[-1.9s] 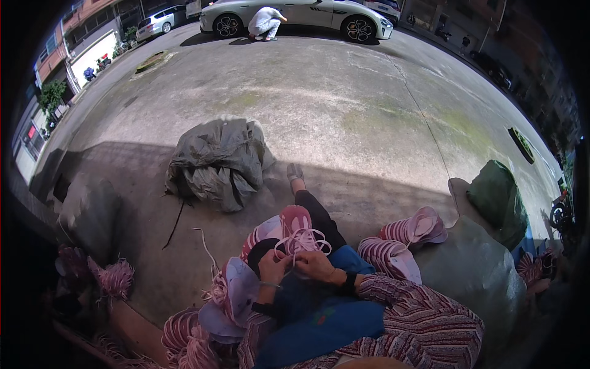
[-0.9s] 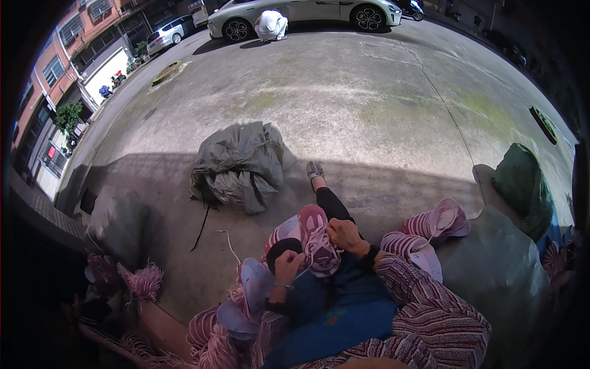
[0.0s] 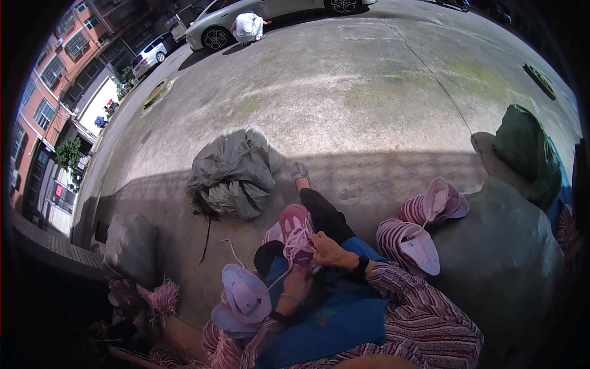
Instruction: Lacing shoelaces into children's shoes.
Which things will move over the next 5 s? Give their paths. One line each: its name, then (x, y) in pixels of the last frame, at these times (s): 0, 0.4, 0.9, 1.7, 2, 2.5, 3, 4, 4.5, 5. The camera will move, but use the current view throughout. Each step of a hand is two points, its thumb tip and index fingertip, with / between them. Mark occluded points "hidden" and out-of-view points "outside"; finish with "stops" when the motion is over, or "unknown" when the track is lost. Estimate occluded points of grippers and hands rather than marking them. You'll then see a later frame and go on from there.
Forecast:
pink children's shoe upper: (298, 236) (294, 236) (290, 237) (296, 238) (298, 241) (276, 265) (247, 285) (242, 283) stops
pink shoelace: (298, 241) (296, 241) (293, 245) (294, 245) (293, 249) (257, 273) hidden hidden hidden hidden
left hand: (314, 276)/(310, 269) (316, 270)/(313, 266) (318, 272)/(312, 268) (322, 262)/(319, 260) (312, 266)/(311, 261) (257, 290)/(267, 300) (225, 300)/(227, 296) (291, 218)/(291, 227) (280, 232)/(276, 227) (288, 234)/(271, 226)
right hand: (317, 252)/(312, 238) (316, 251)/(309, 238) (313, 260)/(306, 249) (313, 255)/(306, 239) (319, 244)/(317, 235) (309, 259)/(305, 241) (303, 255)/(298, 240) (297, 244)/(301, 235) (302, 262)/(298, 230) (308, 253)/(302, 223)

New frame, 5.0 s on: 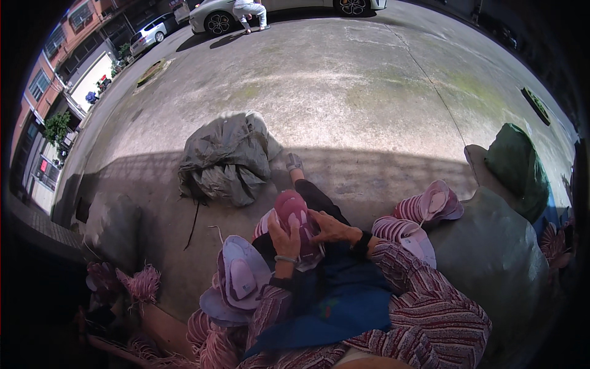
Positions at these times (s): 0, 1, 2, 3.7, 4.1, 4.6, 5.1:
left hand: (294, 220)/(275, 211) (322, 258)/(311, 241) (319, 261)/(306, 234) (226, 303)/(255, 232) (189, 317)/(142, 210) (121, 320)/(24, 202) (105, 272)/(41, 199)
right hand: (312, 241)/(307, 210) (317, 247)/(318, 229) (316, 244)/(315, 235) (318, 238)/(326, 238) stops

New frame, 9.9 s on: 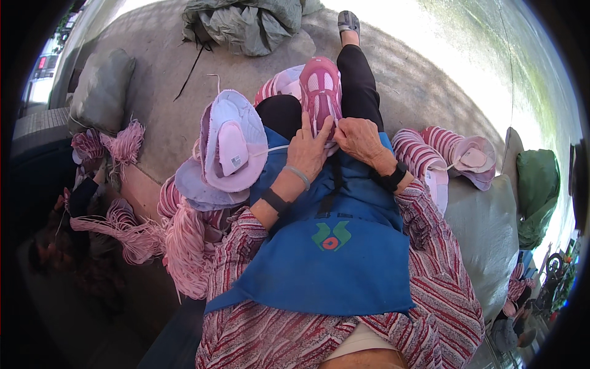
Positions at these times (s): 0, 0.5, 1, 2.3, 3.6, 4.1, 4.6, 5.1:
bundle of pink shoelaces: (188, 247) (188, 247) (188, 247) (194, 259) (186, 247) (162, 274) (274, 203) (298, 181)
pink shoelace: hidden hidden hidden hidden (272, 184) (463, 100) (333, 119) (360, 118)
left hand: (328, 145)/(329, 116) (309, 168)/(303, 153) (252, 203)/(252, 201) (220, 253)/(208, 225) (195, 249)/(177, 234) (156, 279)/(140, 271) (353, 203)/(358, 182) (389, 196)/(397, 174)
right hand: (339, 129)/(345, 133) (347, 127)/(353, 128) (354, 142)/(359, 143) (233, 237)/(212, 236) (351, 111)/(363, 118) (480, 101)/(477, 113) (345, 101)/(338, 109) (379, 104)/(367, 115)

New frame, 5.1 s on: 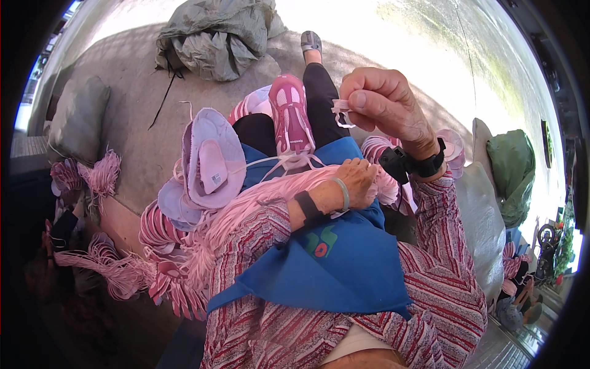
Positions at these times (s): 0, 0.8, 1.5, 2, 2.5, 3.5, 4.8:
pink children's shoe upper: (291, 120) (291, 120) (288, 104) (286, 103) (289, 109) (287, 118) (287, 118)
bundle of pink shoelaces: (281, 192) (304, 196) stops
pink shoelace: (342, 111) (207, 135) (303, 108) (303, 108) (300, 121) (280, 141) (190, 205)
left hand: (372, 194)/(375, 173) (136, 120)/(145, 104) (279, 123)/(270, 126) (291, 133)/(274, 121) (288, 137)/(278, 129) (286, 182)/(289, 181) (73, 210)/(79, 199)
right hand: (357, 95)/(347, 108) (303, 155)/(305, 158) (303, 139)/(313, 142) (306, 146)/(308, 140) (312, 144)/(315, 140) (288, 115)/(282, 127) (306, 115)/(304, 118)

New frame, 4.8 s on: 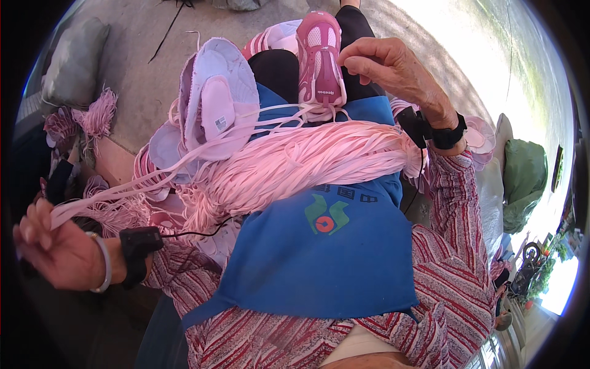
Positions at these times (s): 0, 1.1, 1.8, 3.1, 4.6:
pink shoelace: (184, 161) (304, 68) (326, 113) (306, 100) (310, 51)
left hand: (42, 193)/(46, 177) (66, 171)/(66, 148) (311, 86)/(295, 84) (297, 110)/(308, 113) (249, 52)/(257, 44)

